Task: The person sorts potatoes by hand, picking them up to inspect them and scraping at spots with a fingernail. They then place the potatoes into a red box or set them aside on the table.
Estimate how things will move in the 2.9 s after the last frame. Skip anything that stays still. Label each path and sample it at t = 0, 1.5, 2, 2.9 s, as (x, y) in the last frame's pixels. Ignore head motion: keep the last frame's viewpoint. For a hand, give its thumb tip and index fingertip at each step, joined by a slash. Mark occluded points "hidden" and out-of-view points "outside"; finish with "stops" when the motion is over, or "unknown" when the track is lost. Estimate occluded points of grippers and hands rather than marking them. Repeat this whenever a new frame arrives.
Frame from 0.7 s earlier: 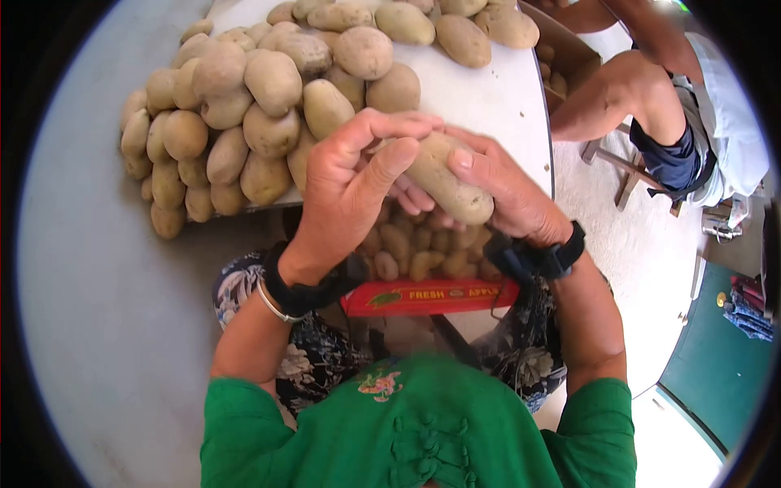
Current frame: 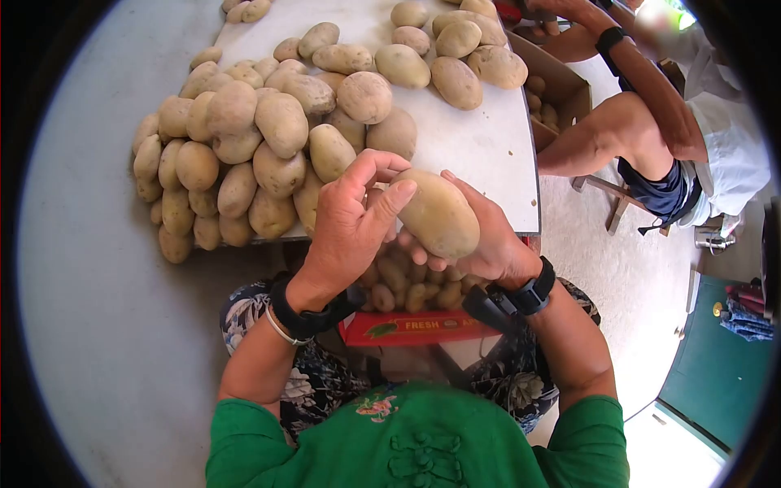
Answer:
smooth pale yellow oval potato: (332, 154) (330, 159) (337, 154) (452, 215)
left hand: (413, 186)/(407, 173) (331, 156)/(333, 125) (324, 178)/(346, 132) (405, 191)/(393, 130)
right hand: (453, 168)/(399, 198) (383, 294)/(388, 295) (436, 188)/(427, 214) (437, 188)/(415, 190)

